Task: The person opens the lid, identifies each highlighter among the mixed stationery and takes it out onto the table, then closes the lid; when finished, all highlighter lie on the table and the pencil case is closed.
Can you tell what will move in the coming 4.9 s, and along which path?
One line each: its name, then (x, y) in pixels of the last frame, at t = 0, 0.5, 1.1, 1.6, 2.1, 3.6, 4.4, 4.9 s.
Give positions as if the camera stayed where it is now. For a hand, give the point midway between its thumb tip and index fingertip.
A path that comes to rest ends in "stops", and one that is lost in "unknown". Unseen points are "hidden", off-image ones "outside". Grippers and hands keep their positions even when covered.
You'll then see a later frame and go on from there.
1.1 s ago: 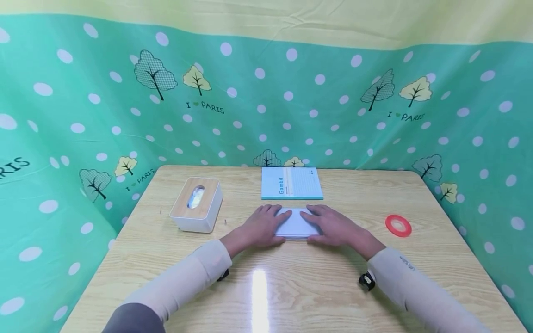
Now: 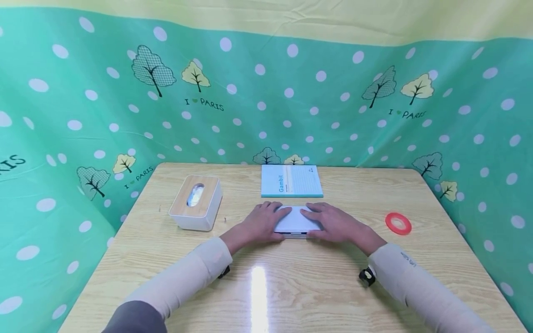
left hand: (286, 224) (272, 221) (264, 215) stops
right hand: (301, 224) (306, 221) (316, 207) (320, 190) (324, 185) (299, 211) (293, 216) (292, 215)

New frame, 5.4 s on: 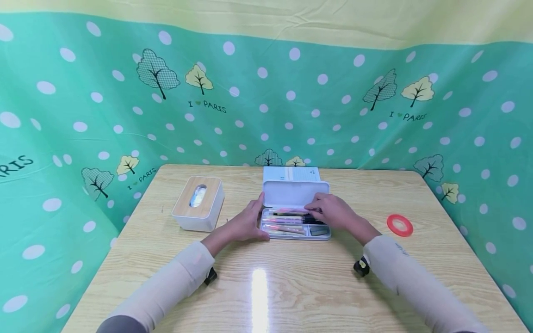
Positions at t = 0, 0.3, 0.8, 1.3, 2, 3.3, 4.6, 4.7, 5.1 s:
pink highlighter: (299, 208) (308, 207) (330, 210) (350, 213) (350, 217) hidden (349, 215) stops
yellow highlighter: (291, 213) (291, 213) (291, 213) (291, 213) (291, 213) (291, 213) (293, 211) (297, 210) (314, 207)
right hand: (305, 213) (316, 212) (339, 213) (361, 217) (360, 219) (310, 210) (304, 212) (307, 210) (324, 210)

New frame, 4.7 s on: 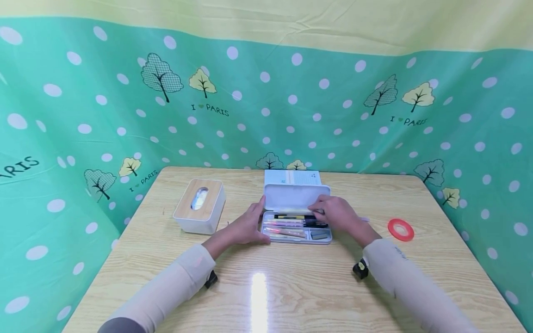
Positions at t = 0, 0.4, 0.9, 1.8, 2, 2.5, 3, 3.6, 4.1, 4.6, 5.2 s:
yellow highlighter: (298, 213) (315, 210) (335, 215) (351, 223) stops
right hand: (308, 213) (325, 214) (346, 219) (365, 226) (366, 225) (364, 223) (347, 215) (311, 217) (294, 222) (294, 224) (300, 221)

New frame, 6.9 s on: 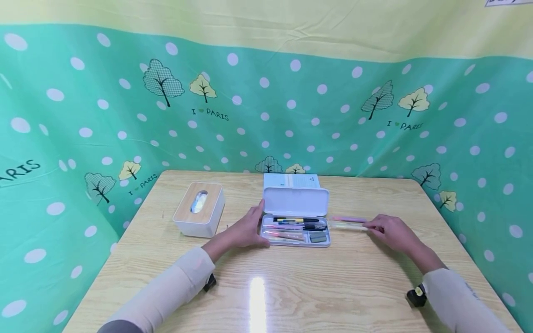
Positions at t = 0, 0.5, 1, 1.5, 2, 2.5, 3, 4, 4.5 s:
pink-purple highlighter: (286, 227) (286, 227) (286, 227) (286, 227) (286, 227) (286, 227) (287, 226) (300, 224) (319, 221)
right hand: (365, 231) (365, 230) (363, 226) (333, 222) (306, 225) (294, 230) (293, 231) (312, 227) (331, 225)

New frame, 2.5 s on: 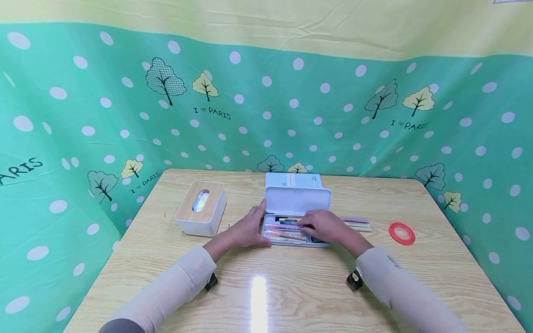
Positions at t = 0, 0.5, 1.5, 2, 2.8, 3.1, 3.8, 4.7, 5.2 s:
pink-purple highlighter: (288, 227) (288, 226) (302, 224) (321, 221) (343, 225) (350, 229) (354, 233) stops
right hand: (296, 230) (295, 231) (314, 227) (334, 225) (361, 231) (367, 234) (369, 236) (362, 229) (338, 229)

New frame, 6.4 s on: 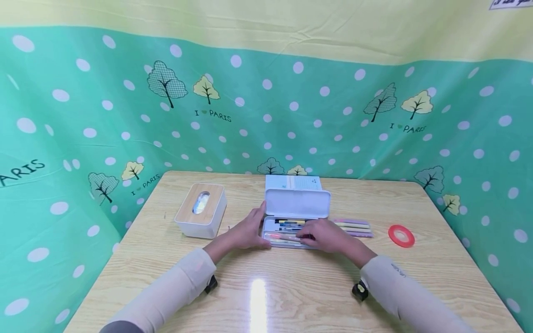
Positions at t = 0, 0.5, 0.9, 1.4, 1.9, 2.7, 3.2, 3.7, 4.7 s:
coral pink highlighter: (287, 237) (288, 237) (297, 233) (321, 228) (346, 230) (355, 238) (354, 238) (354, 238) hidden
right hand: (295, 242) (296, 241) (307, 237) (331, 234) (356, 237) (366, 242) (367, 242) (357, 235) (314, 234)

